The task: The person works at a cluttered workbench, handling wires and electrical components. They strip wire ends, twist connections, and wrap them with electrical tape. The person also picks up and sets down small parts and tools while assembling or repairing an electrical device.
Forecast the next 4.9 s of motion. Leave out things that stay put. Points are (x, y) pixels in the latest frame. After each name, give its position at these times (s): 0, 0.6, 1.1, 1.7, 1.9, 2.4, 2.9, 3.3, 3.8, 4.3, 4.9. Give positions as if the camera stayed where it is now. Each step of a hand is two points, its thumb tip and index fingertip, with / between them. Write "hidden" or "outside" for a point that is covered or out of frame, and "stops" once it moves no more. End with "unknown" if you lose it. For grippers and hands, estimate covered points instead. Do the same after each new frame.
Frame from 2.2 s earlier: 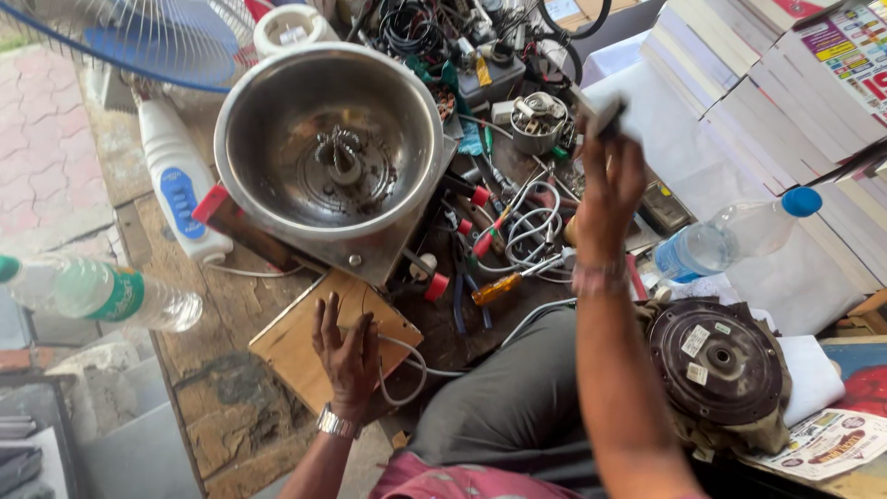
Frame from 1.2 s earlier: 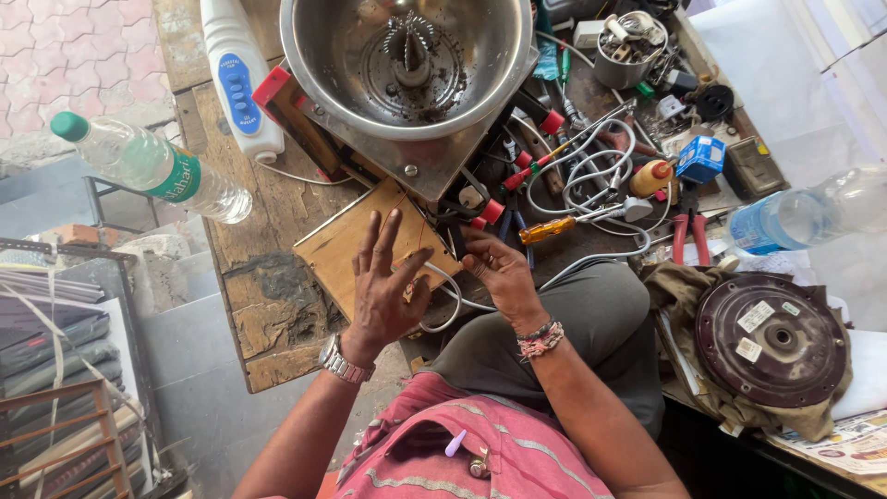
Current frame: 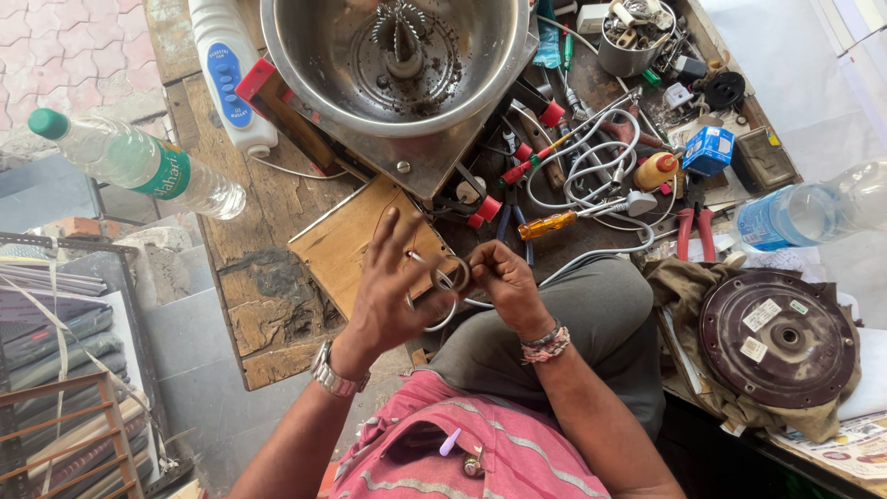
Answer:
roll of black electrical tape: (450, 273) (415, 266) (424, 278) (409, 296) (379, 281) hidden hidden hidden hidden hidden hidden
left hand: (453, 296)/(441, 265) (430, 280)/(414, 271) (437, 293)/(426, 284) (422, 308)/(408, 307) (402, 288)/(385, 260) (425, 303)/(417, 301) (462, 302)/(456, 292) (459, 282)/(453, 275) (427, 271)/(427, 260) (425, 260)/(428, 251) (351, 219)/(351, 217)
right hand: (476, 268)/(473, 266) (458, 291)/(463, 289) (487, 265)/(484, 265) (497, 268)/(492, 267) (501, 273)/(498, 272) (503, 264)/(494, 252) (458, 309)/(460, 276) (465, 284)/(465, 267) (443, 295)/(436, 270) (445, 289)/(443, 269) (465, 275)/(468, 260)

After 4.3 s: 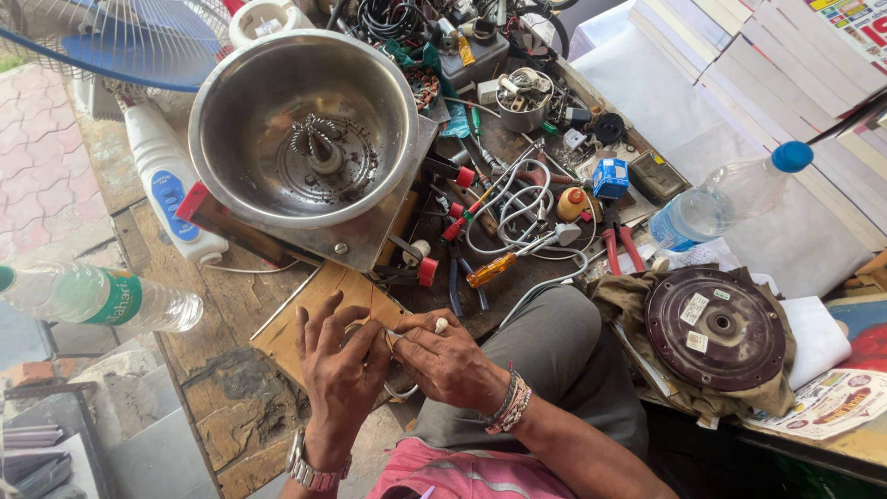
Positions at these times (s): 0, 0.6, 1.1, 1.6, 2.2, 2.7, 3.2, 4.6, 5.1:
white power cable with wire ends: (402, 392) (402, 392) (402, 392) (402, 392) (364, 393) (347, 387) (371, 360) (388, 343) (377, 345)
left hand: (379, 337)/(380, 329) (309, 313)/(308, 312) (315, 315)/(314, 289) (340, 337)/(333, 320) (354, 331)/(351, 330) (379, 349)/(370, 327) (381, 326)/(380, 319) (386, 313)/(390, 309) (388, 320)/(388, 310)
right hand: (401, 360)/(395, 342) (418, 343)/(417, 329) (413, 334)/(407, 317) (403, 337)/(407, 289) (368, 341)/(376, 287) (395, 328)/(401, 285) (404, 312)/(420, 272) (402, 304)/(405, 264) (394, 302)/(406, 260)

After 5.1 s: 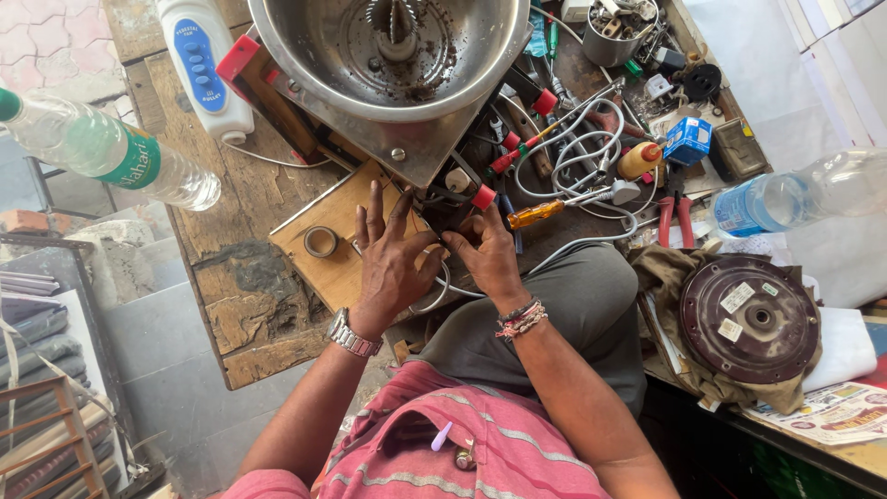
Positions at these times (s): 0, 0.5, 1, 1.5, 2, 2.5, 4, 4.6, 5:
left hand: (438, 252)/(440, 242) (430, 258)/(431, 251) (429, 263)/(427, 253) (423, 266)/(426, 257) (427, 270)/(431, 264) (433, 253)/(429, 263) (435, 267)/(441, 258) (429, 260)/(434, 253) (420, 254)/(422, 249)
right hand: (445, 234)/(467, 192) (460, 230)/(472, 205) (441, 267)/(434, 253) (448, 252)/(450, 231) (456, 240)/(458, 234) (453, 257)/(464, 240) (457, 241)/(457, 239) (444, 261)/(443, 255) (452, 259)/(449, 240)

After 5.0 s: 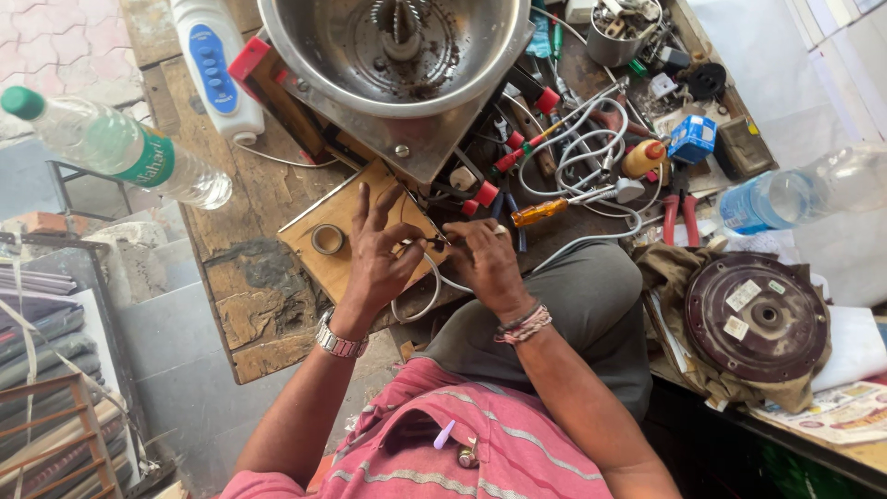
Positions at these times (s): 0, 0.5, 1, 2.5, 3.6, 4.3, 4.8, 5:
right hand: (451, 250)/(449, 231) (462, 233)/(469, 225) (461, 249)/(452, 238) (449, 240)/(457, 227) (443, 245)/(449, 232) (439, 243)/(443, 227) (452, 235)/(452, 233) (461, 228)/(453, 231)

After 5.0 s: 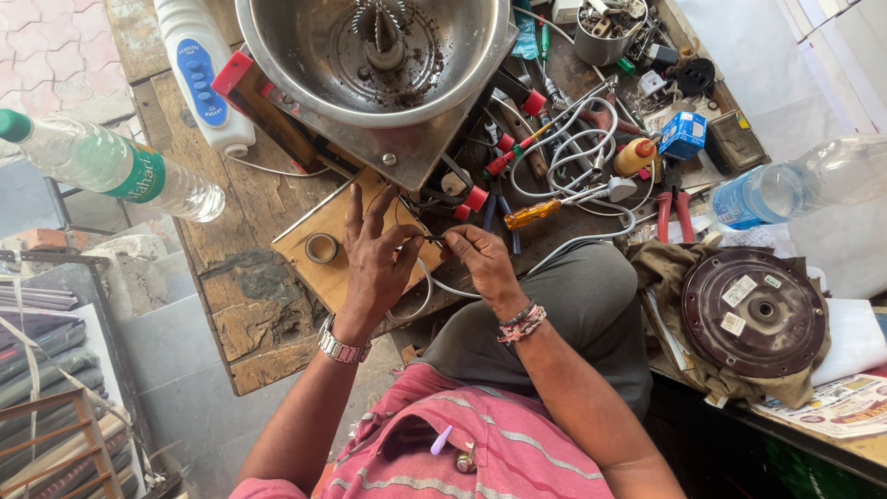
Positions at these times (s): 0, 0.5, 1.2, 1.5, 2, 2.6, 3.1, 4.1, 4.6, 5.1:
roll of black electrical tape: (320, 248) (320, 248) (309, 249) (389, 257) (478, 235) (458, 244) (457, 242) (435, 255) (433, 258) (439, 248)
left hand: (418, 241)/(418, 236) (418, 242)/(412, 231) (323, 266)/(320, 257) (399, 284)/(391, 274) (399, 285)/(386, 260) (393, 266)/(399, 257) (405, 263)/(412, 250) (420, 254)/(424, 240) (425, 255)/(423, 242) (421, 263)/(426, 251)
right hand: (450, 236)/(442, 238) (445, 246)/(445, 248) (453, 241)/(455, 229) (419, 289)/(422, 253) (467, 251)/(468, 235) (460, 264)/(453, 255) (462, 259)/(452, 252) (432, 276)/(436, 260) (436, 264)/(439, 254) (437, 259)/(444, 241)

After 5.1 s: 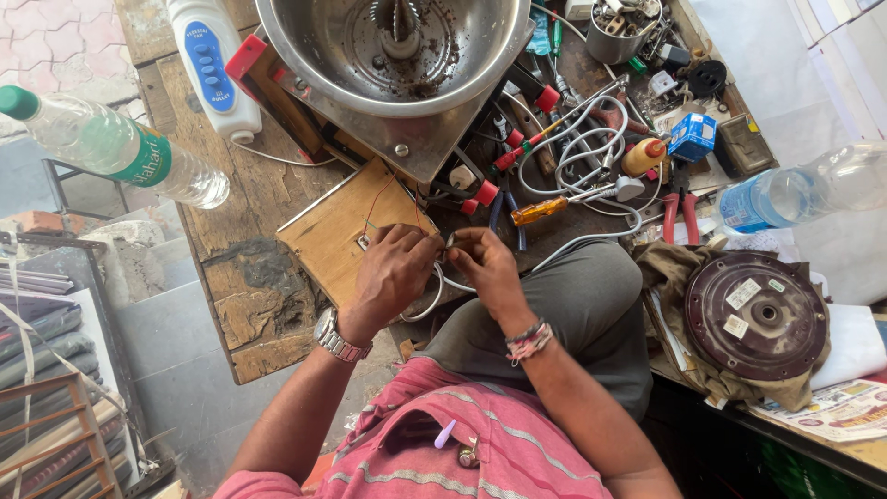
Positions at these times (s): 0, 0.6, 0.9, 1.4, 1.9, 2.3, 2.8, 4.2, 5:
roll of black electrical tape: (450, 243) (453, 219) (440, 252) (448, 234) (464, 262) (441, 236) (436, 237) (416, 230) (446, 259)
white power cable with wire ends: (441, 279) (448, 277) (443, 282) (441, 281) (442, 280) (442, 277) (444, 280) (454, 292) (445, 306)
left hand: (433, 257)/(438, 244) (434, 252)/(436, 241) (424, 240)/(426, 233) (431, 257)/(427, 248) (421, 244)/(420, 243) (422, 252)/(423, 254) (429, 249)/(436, 246) (432, 259)/(427, 252) (431, 268)/(428, 255)
right hand: (448, 254)/(455, 235) (467, 230)/(481, 207) (448, 268)/(457, 257) (477, 247)/(480, 217) (490, 253)/(470, 253) (523, 236)/(482, 231) (457, 278)/(456, 250) (450, 268)/(448, 228) (440, 278)/(441, 233)

